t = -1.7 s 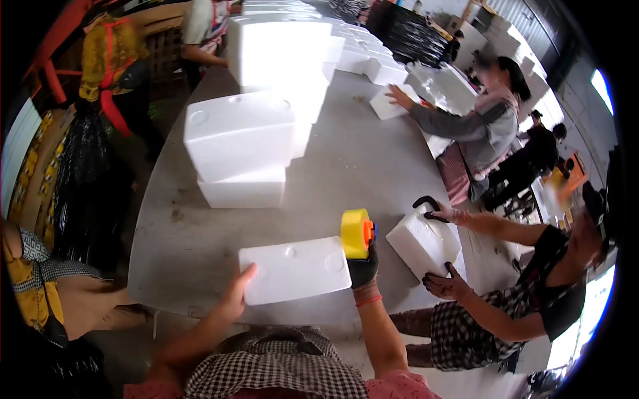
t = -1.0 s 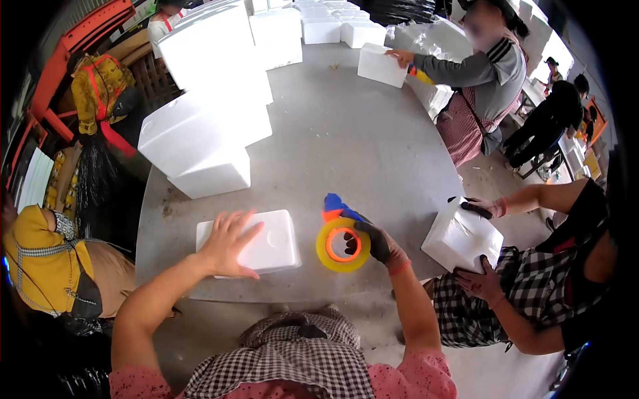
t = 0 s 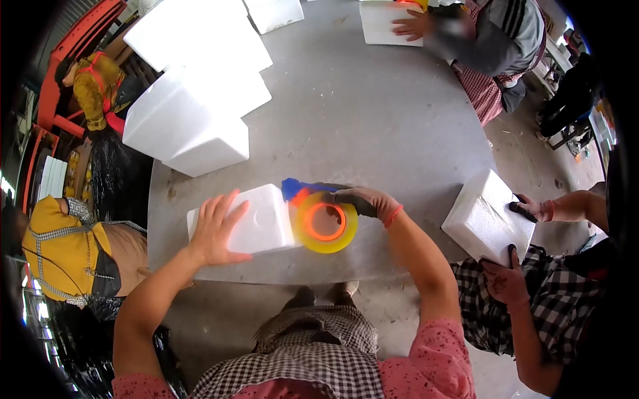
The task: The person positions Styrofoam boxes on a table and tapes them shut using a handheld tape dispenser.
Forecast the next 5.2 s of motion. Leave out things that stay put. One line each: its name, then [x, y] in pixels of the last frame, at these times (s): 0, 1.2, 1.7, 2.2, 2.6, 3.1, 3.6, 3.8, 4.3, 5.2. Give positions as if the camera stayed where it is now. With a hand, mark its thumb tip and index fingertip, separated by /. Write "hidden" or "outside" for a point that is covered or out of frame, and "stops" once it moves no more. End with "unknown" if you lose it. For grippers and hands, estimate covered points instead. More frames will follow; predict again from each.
blue and orange tape dispenser with yellow tape: [321, 216] [289, 252] [300, 301] [321, 315] [329, 267] [287, 331] [250, 296] [257, 322] [298, 269] [335, 226]
white Styrofoam box: [245, 222] [241, 221] [267, 226] [287, 233] [261, 254] [274, 237] [270, 234] [270, 235] [243, 228] [243, 228]
left hand: [246, 256]/[245, 204] [222, 219]/[239, 220] [259, 246]/[273, 240] [279, 225]/[272, 184] [242, 296]/[243, 242] [263, 286]/[276, 252] [261, 279]/[274, 246] [259, 267]/[258, 227] [235, 239]/[268, 264] [211, 187]/[206, 171]
right hand: [326, 197]/[310, 193] [300, 245]/[294, 232] [314, 306]/[317, 289] [343, 321]/[338, 305] [349, 271]/[343, 260] [301, 337]/[306, 318] [249, 291]/[252, 269] [258, 327]/[259, 288] [318, 296]/[309, 245] [351, 257]/[365, 192]

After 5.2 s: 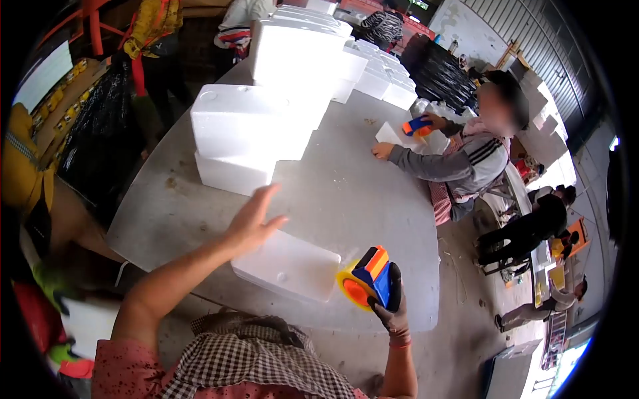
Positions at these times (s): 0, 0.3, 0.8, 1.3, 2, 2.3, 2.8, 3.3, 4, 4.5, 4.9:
blue and orange tape dispenser with yellow tape: [365, 280] [361, 283] [352, 287] [345, 267] [301, 309] [311, 295] [319, 323] [274, 319] [367, 248] [427, 206] [301, 119]
white Styrofoam box: [287, 264] [287, 264] [287, 263] [285, 252] [286, 260] [278, 257] [309, 257] [313, 254] [318, 251] [386, 248] [386, 248]
left hand: [280, 216]/[275, 200] [339, 248]/[344, 278] [233, 239]/[241, 242] [261, 216]/[253, 205] [270, 272]/[262, 233] [255, 305]/[278, 273] [325, 315]/[331, 281] unknown
right hand: [370, 302]/[393, 264] [366, 308]/[382, 266] [359, 303]/[360, 279] [356, 257]/[344, 248] [315, 304]/[311, 294] [330, 292]/[319, 287] [341, 321]/[330, 314] [292, 322]/[289, 310] [383, 258]/[374, 250] [428, 224]/[438, 206] [313, 129]/[307, 113]

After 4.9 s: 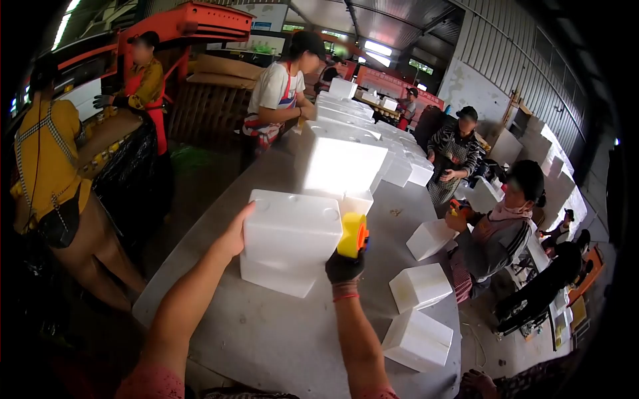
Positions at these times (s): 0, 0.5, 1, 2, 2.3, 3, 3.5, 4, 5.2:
blue and orange tape dispenser with yellow tape: [352, 235] [371, 366] [405, 378] [386, 381] [358, 383] [392, 372] [408, 384] [410, 388] [417, 379]
white Styrofoam box: [292, 230] [303, 349] [299, 359] [299, 359] [296, 357] [334, 351] [353, 359] [351, 363] [344, 363]
left hand: [251, 199]/[266, 204] [255, 331]/[269, 328] [308, 368]/[311, 337] [272, 325]/[269, 337] [260, 327]/[265, 338] [305, 353]/[305, 366] [374, 395]/[390, 355] [377, 347]/[365, 336] [365, 394]/[385, 358]
right hand: [365, 246]/[358, 230] [343, 371]/[360, 359] [419, 389]/[424, 357] [390, 396]/[401, 372] [363, 396]/[368, 375] [404, 364]/[392, 358] [418, 374]/[404, 367] [422, 382]/[413, 367] [353, 394]/[349, 396]

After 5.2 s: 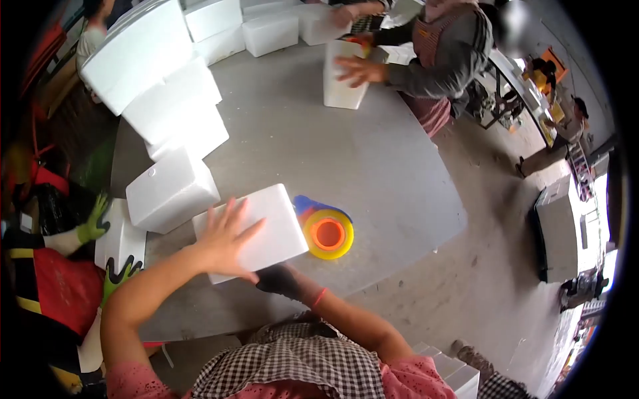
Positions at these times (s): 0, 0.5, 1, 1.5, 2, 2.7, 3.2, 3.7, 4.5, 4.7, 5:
blue and orange tape dispenser with yellow tape: [324, 228] [322, 227] [345, 283] [300, 254] [299, 324] [302, 331] [281, 344] [282, 336] [308, 323] [272, 338] [287, 338]
white Styrofoam box: [252, 232] [253, 230] [250, 229] [249, 228] [253, 228] [264, 231] [264, 229] [263, 230] [236, 284] stops
left hand: [253, 270]/[258, 215] [243, 273]/[255, 224] [244, 270]/[252, 223] [232, 263]/[213, 222] [260, 282]/[242, 245] [303, 251]/[299, 219] [301, 244]/[296, 214] [306, 255]/[294, 216] [252, 316]/[282, 315] [235, 311]/[260, 315] [174, 273]/[180, 281]
right hand: [269, 267]/[266, 271] [331, 222]/[328, 197] [348, 289]/[345, 255] [305, 241]/[303, 225] [311, 312]/[312, 286] [318, 329]/[318, 308] [298, 345]/[298, 326] [283, 333]/[274, 306] [329, 344]/[317, 301] [292, 356]/[276, 325] [304, 350]/[290, 337]

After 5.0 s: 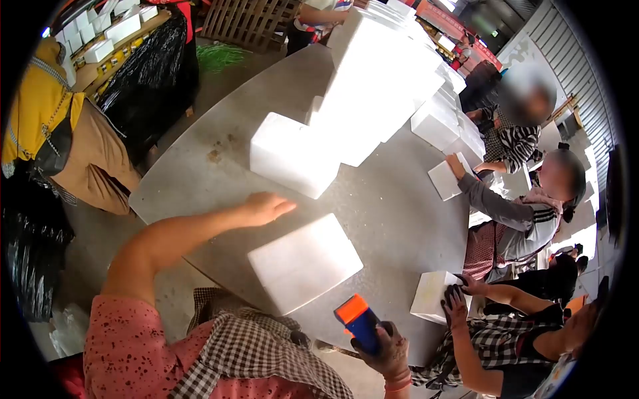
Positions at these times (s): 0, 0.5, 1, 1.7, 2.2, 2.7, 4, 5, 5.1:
blue and orange tape dispenser with yellow tape: [359, 322] [388, 230] [363, 226] [374, 263] [348, 322] [331, 281] [330, 307] [431, 296] [436, 295]
white Styrofoam box: [305, 262] [305, 262] [303, 263] [302, 237] [303, 245] [304, 256] [288, 256] [414, 290] [417, 292]
left hand: [295, 207]/[282, 216] [249, 268]/[244, 285] [256, 280]/[254, 289] [263, 212]/[261, 225] [321, 233]/[303, 217] [279, 285]/[295, 237] [253, 205]/[264, 207] [386, 299]/[392, 272] [388, 263]/[391, 235]
right hand: [354, 340]/[374, 321] [410, 276]/[407, 254] [376, 232]/[362, 213] [381, 277]/[371, 252] [363, 316]/[354, 298] [349, 274]/[336, 261] [355, 318]/[334, 283] [453, 306]/[439, 286] [458, 305]/[443, 281]

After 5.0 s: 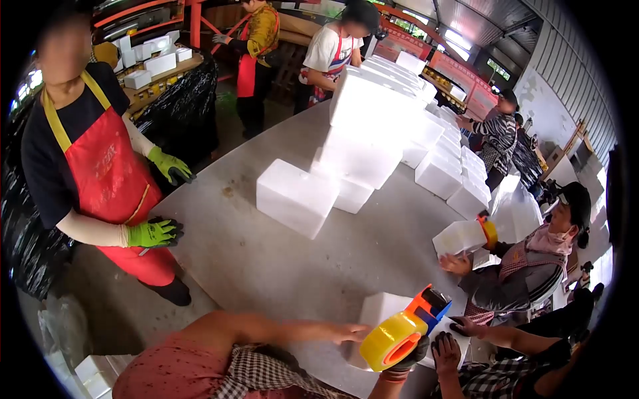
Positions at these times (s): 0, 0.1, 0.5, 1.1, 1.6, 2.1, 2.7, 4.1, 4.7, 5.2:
blue and orange tape dispenser with yellow tape: [403, 330] [407, 328] [381, 230] [349, 259] [342, 316] [327, 310] [303, 293] [337, 285] [332, 319] [270, 294]
white Styrofoam box: [297, 198] [297, 198] [296, 197] [286, 239] [269, 280] [259, 272] [259, 272] [296, 240] stops
left hand: [362, 332]/[372, 308] [364, 296]/[371, 271] [272, 163]/[274, 172] [256, 209]/[265, 223] [238, 244]/[246, 244] [305, 265]/[309, 297] [288, 256]/[298, 277] [282, 255]/[301, 233] [291, 272]/[325, 243] [300, 227]/[307, 203]
right hand: [427, 341]/[412, 321] [430, 339]/[415, 315] [383, 246]/[365, 227] [333, 265]/[331, 257] [332, 323]/[334, 314] [325, 334]/[351, 299] [310, 324]/[318, 296] [344, 278]/[342, 267] [342, 317]/[337, 306] [285, 299]/[291, 293]

